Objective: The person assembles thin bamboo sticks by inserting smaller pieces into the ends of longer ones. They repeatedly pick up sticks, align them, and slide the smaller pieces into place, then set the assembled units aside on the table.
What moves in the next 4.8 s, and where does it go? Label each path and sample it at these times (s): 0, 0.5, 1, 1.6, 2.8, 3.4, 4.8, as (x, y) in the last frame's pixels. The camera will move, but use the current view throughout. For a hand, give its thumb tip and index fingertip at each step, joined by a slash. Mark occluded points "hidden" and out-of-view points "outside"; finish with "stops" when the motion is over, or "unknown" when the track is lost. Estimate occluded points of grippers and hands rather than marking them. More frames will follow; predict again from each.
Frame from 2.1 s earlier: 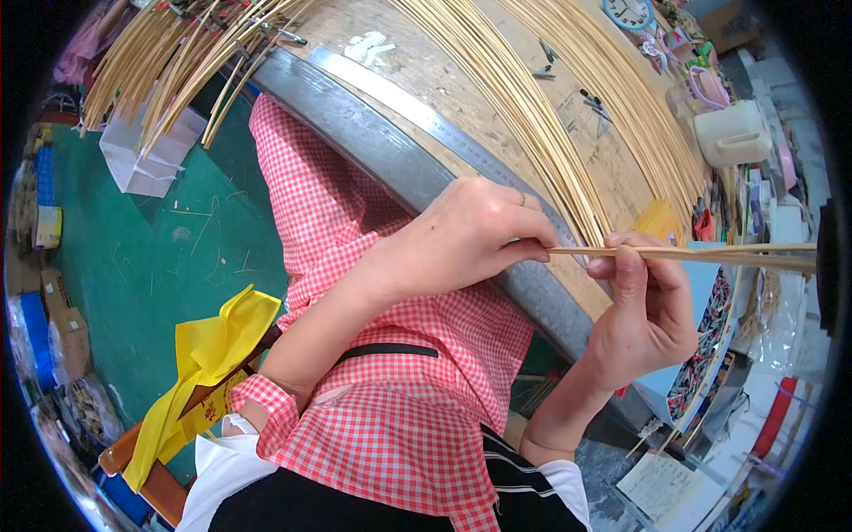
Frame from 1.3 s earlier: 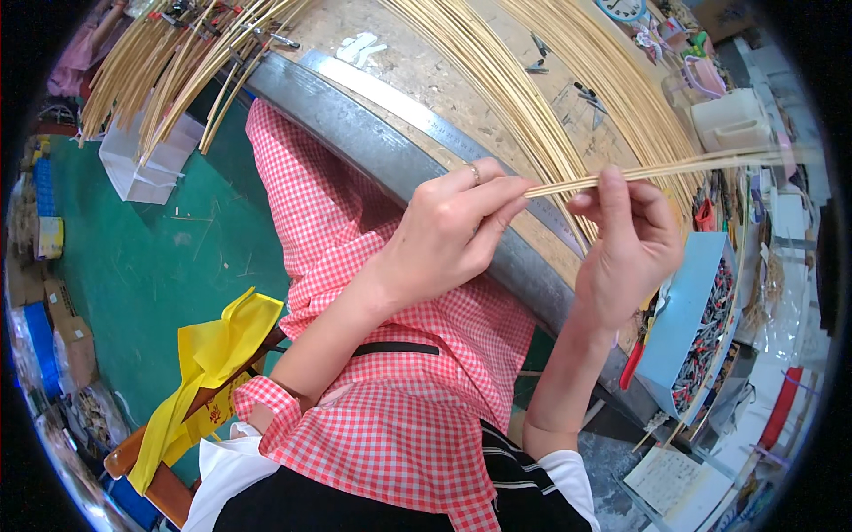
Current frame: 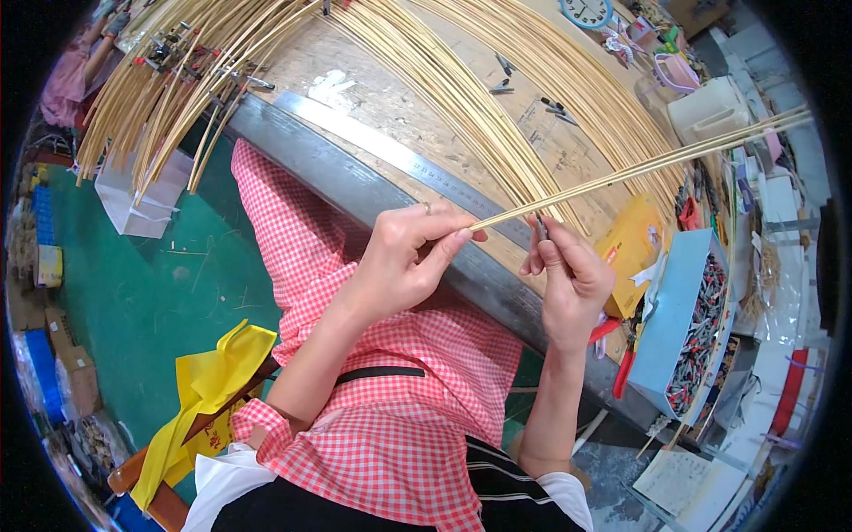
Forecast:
bundle of thin bamboo strips: (626, 174) (623, 193) (644, 206) (658, 252) (660, 267) (616, 285) (586, 214)
small metal clip with pink tips: (542, 227) (543, 226) (514, 262) (563, 280) (580, 277) hidden hidden
left hand: (466, 234)/(476, 234) (470, 240)/(480, 235) (489, 253)/(493, 268) (490, 282)/(492, 298) (467, 290)/(474, 268) (479, 301)/(499, 278) (453, 258)/(460, 255)
right hand: (541, 241)/(536, 221) (542, 237)/(539, 221) (517, 263)/(508, 254) (575, 272)/(571, 244) (590, 268)/(583, 262) (539, 282)/(537, 277) (527, 187)/(519, 173)

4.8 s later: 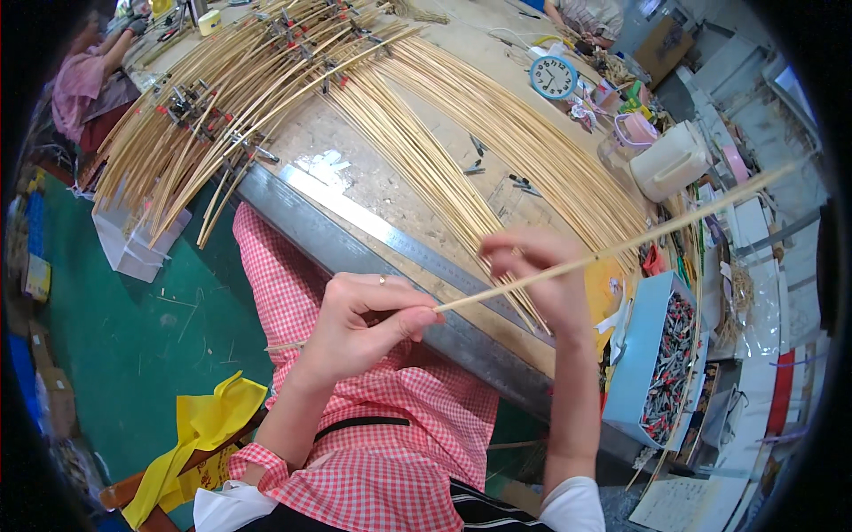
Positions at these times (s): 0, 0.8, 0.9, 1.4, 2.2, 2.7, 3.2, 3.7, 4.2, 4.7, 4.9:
bundle of thin bamboo strips: (539, 277) (509, 255) (512, 253) (519, 264) (513, 265) (495, 268) (485, 291) (484, 308) (480, 314) (474, 301) (446, 304)
small metal clip with pink tips: hidden (276, 349) (275, 351) (285, 351) (287, 350) (286, 345) (290, 342) (290, 345) (284, 352) (268, 324) (251, 320)
small metal clip with dark tips: hidden (484, 200) (477, 246) (465, 304) (460, 309) (470, 306) (469, 307) (471, 330) (467, 337) (451, 323) (452, 316)
left hand: (434, 317)/(440, 315) (417, 296)/(422, 290) (415, 296)/(417, 288) (424, 303)/(427, 292) (422, 299)/(427, 290) (422, 300)/(424, 289) (438, 306)/(442, 297) (441, 316)/(447, 311) (442, 325)/(445, 312) (434, 313)/(439, 300) (434, 313)/(441, 298)
right hand: (495, 258)/(488, 247) (488, 211)/(490, 202) (477, 252)/(472, 234) (469, 315)/(461, 289) (458, 321)/(455, 294) (472, 319)/(469, 291) (477, 319)/(470, 292) (534, 312)/(533, 282) (533, 306)/(525, 295) (489, 311)/(480, 304) (443, 329)/(429, 335)

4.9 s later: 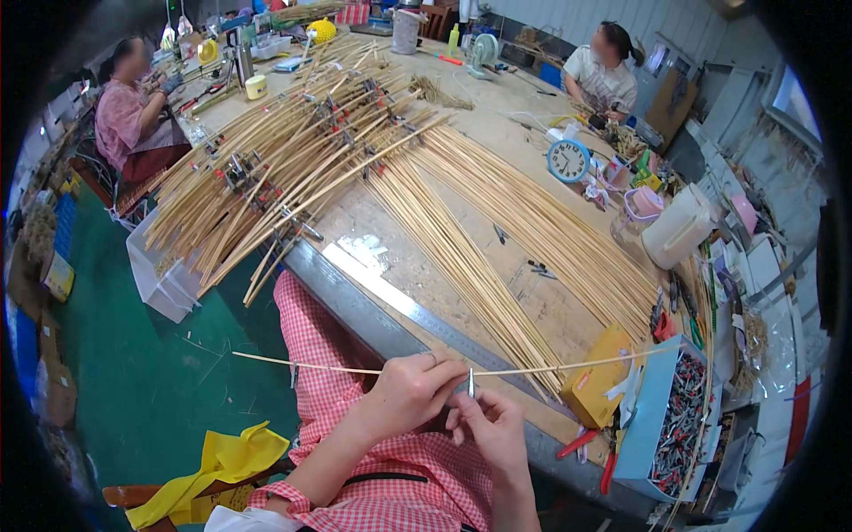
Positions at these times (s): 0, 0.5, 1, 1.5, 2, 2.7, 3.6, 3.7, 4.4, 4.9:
bundle of thin bamboo strips: (466, 375) (451, 372) (450, 371) (461, 371) (486, 397) (454, 384) (444, 383) (443, 384) (442, 397) (466, 391)
small metal clip with pink tips: (293, 376) (289, 386) (293, 390) (297, 382) (295, 402) (271, 374) (287, 371) (286, 371) (288, 397) (309, 387)
small metal clip with dark tips: (471, 386) (470, 379) (471, 376) (470, 387) hidden hidden hidden hidden (348, 408) (342, 392)
left hand: (455, 383)/(462, 370) (458, 381)/(458, 372) (459, 379)/(461, 370) (459, 381)/(462, 371) (449, 389)/(456, 371) (441, 390)/(451, 378) (431, 374)/(439, 360) (428, 369)/(436, 355) (470, 401)/(475, 391) (457, 393)/(460, 396)
right hand: (463, 397)/(451, 402) (471, 386)/(466, 417) (472, 385)/(467, 416) (515, 378)/(503, 374) (478, 392)/(471, 389) (508, 393)/(514, 375) (531, 380)/(528, 378) (532, 380)/(528, 378) (491, 391)/(493, 385) (511, 390)/(513, 381)

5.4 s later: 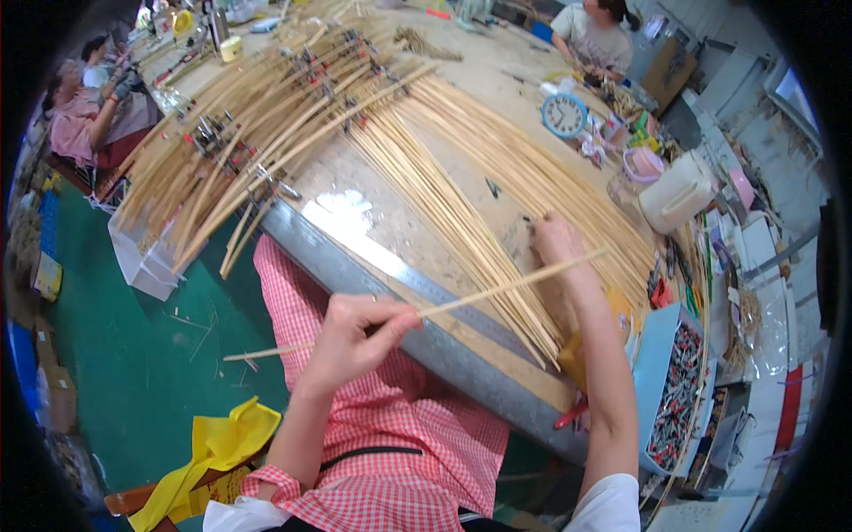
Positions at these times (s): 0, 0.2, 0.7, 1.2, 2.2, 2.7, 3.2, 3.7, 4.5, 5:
bundle of thin bamboo strips: (419, 314) (409, 317) (403, 329) (398, 329) (397, 330) (419, 334) (423, 345) (451, 361) (421, 289) (337, 166)
small metal clip with pink tips: (252, 364) (240, 364) (236, 369) (233, 372) (228, 368) (249, 363) (252, 357) (283, 360) hidden hidden
small metal clip with dark tips: (317, 351) (314, 344) (322, 352) (320, 353) (321, 354) (333, 357) (339, 358) (385, 381) (285, 264) (246, 195)
small metal clip with dark tips: hidden (536, 227) (508, 272) (465, 333) (472, 349) (469, 342) (477, 343) (522, 374) (526, 346) (486, 176)
left hand: (412, 319)/(413, 322) (413, 316)/(415, 322) (424, 325)/(426, 325) (425, 327)/(429, 320) (425, 326)/(427, 319) (439, 335)/(439, 328) (446, 345)/(445, 339) (437, 324)/(451, 301) (275, 227)/(278, 221) (217, 192)/(217, 185)
right hand: (540, 243)/(538, 233) (538, 228)/(538, 222) (477, 319)/(465, 307) (468, 350)/(468, 332) (472, 356)/(463, 343) (468, 353)/(462, 338) (475, 354)/(471, 340) (563, 348)/(547, 351) (655, 359)/(647, 356) (632, 345)/(622, 330)

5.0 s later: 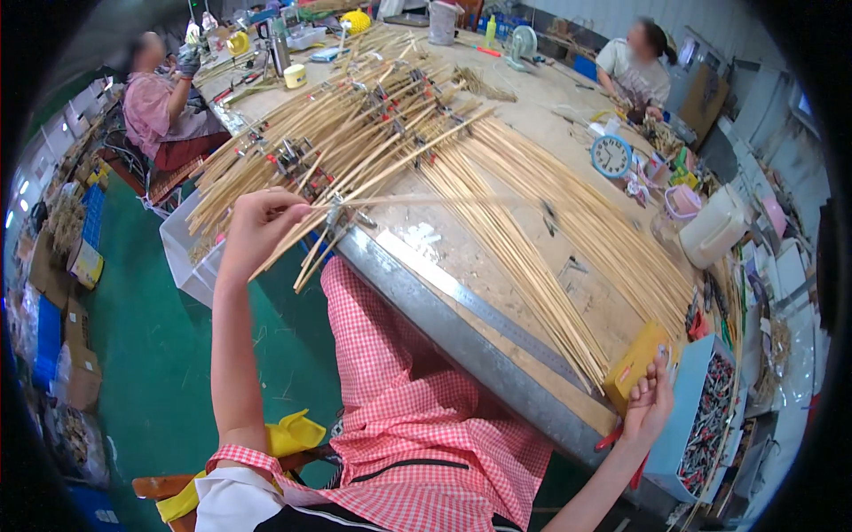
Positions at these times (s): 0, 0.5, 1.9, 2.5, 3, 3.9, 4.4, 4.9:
bundle of thin bamboo strips: (419, 199) (308, 98) hidden hidden hidden hidden hidden hidden
small metal clip with dark tips: (333, 217) (252, 139) hidden hidden hidden hidden hidden hidden
bundle of thin bamboo strips: hidden hidden (571, 194) (589, 219) (418, 202) (446, 306) (442, 310) (440, 303)
left hand: (305, 210)/(304, 204) (220, 162)/(225, 150) (416, 317)/(424, 302) (427, 327)/(436, 314) (460, 309)/(469, 296) (454, 313)/(462, 308) (448, 311)/(457, 309) (453, 313)/(458, 317)
right hand: (668, 372)/(660, 359) (640, 357)/(632, 349) (639, 274)/(640, 273) (673, 341)/(674, 339) (554, 399)/(551, 398) (545, 407)/(547, 406) (546, 404)/(550, 403) (534, 408)/(537, 404)

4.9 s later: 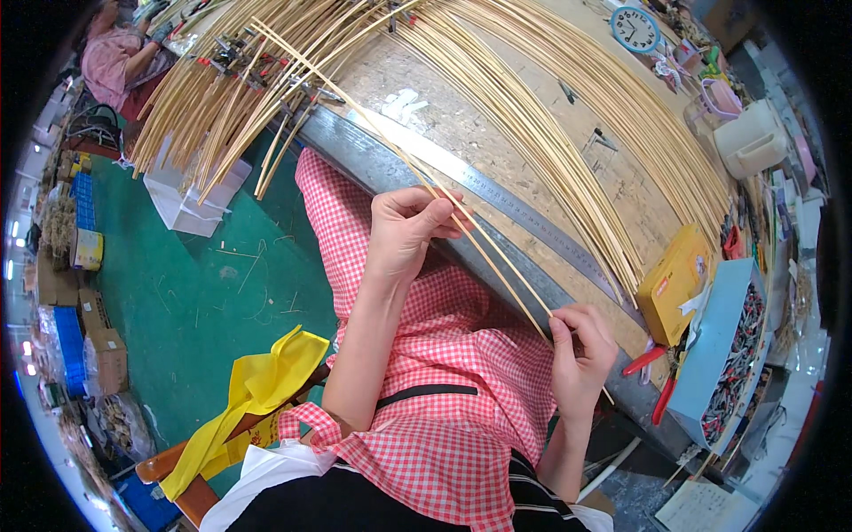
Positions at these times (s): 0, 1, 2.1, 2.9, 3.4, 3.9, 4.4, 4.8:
bundle of thin bamboo strips: (429, 186) (439, 202) (433, 193) (373, 179) (372, 172) (387, 128) (662, 220) (773, 300)
left hand: (447, 198)/(454, 202) (443, 197)/(451, 197) (451, 201)/(455, 203) (419, 208)/(425, 208) (436, 214)/(442, 215) (493, 258)/(496, 252) (540, 290)/(554, 262) (645, 299)/(665, 282)
right hand: (556, 323)/(560, 318) (549, 330)/(547, 306) (648, 278)/(648, 274) (587, 347)/(589, 344) (573, 350)/(577, 339) (543, 352)/(547, 347) (603, 335)/(602, 332) (735, 291)/(738, 276)

